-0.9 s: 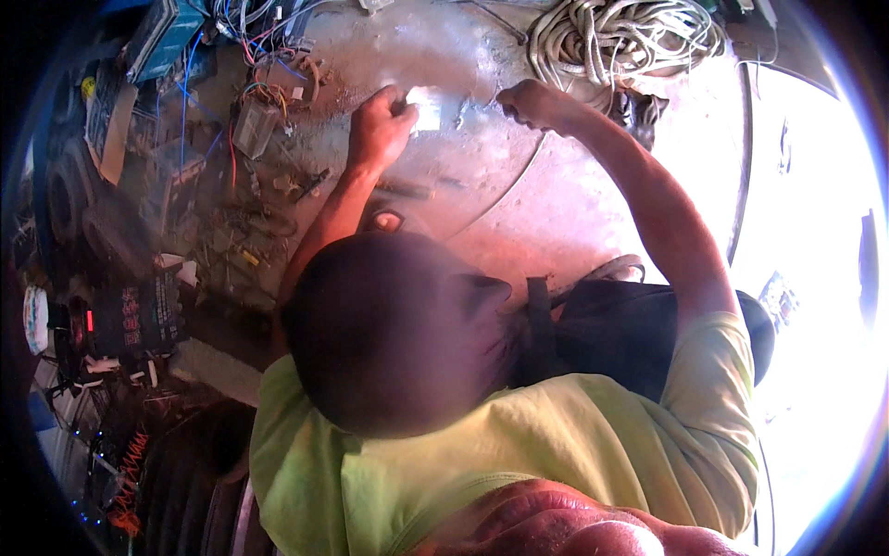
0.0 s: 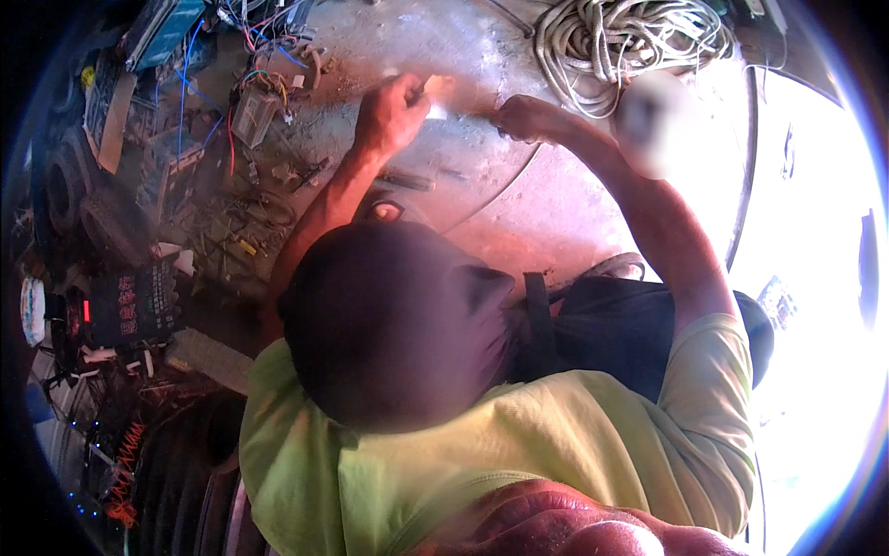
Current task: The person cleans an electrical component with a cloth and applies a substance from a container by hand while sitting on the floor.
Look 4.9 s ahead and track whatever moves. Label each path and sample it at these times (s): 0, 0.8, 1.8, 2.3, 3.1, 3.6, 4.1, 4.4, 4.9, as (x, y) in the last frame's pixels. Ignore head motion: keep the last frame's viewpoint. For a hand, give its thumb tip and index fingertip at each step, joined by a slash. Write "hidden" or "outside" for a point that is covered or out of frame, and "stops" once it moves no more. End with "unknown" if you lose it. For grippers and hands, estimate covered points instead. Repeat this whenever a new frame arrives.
small shiny rectangular component: (436, 97) (467, 124) (456, 86) (529, 168) (444, 26) (238, 97) (126, 488) hidden hidden
thin metal hand tool: (493, 117) (471, 105) (517, 65) (550, 49) hidden hidden hidden outside outside
left hand: (430, 98)/(425, 87) (459, 116)/(458, 109) (443, 74)/(442, 66) (520, 153)/(524, 151) (413, 28)/(413, 16) (231, 119)/(237, 94) (148, 496)/(142, 463) unknown
right hand: (491, 122)/(509, 136) (461, 105)/(481, 121) (510, 64)/(514, 78) (552, 46)/(545, 59) (523, 54)/(509, 52) (719, 93)/(690, 68) (767, 479)/(749, 508) (785, 512)/(766, 534) (772, 528)/(759, 547)

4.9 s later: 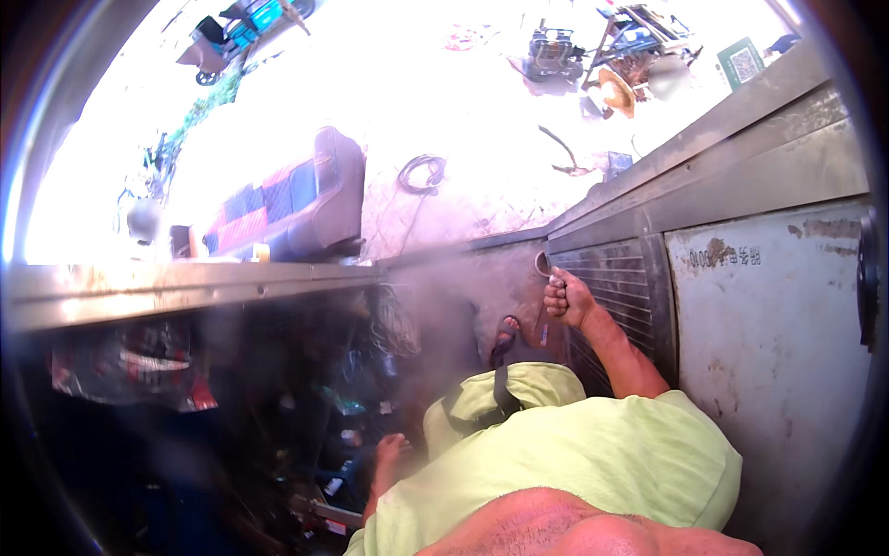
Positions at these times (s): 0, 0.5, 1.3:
left hand: (401, 435)/(402, 435) (355, 363)/(362, 367) (348, 245)/(348, 249)
right hand: (554, 267)/(562, 284) (551, 206)/(553, 222) (564, 168)/(564, 172)

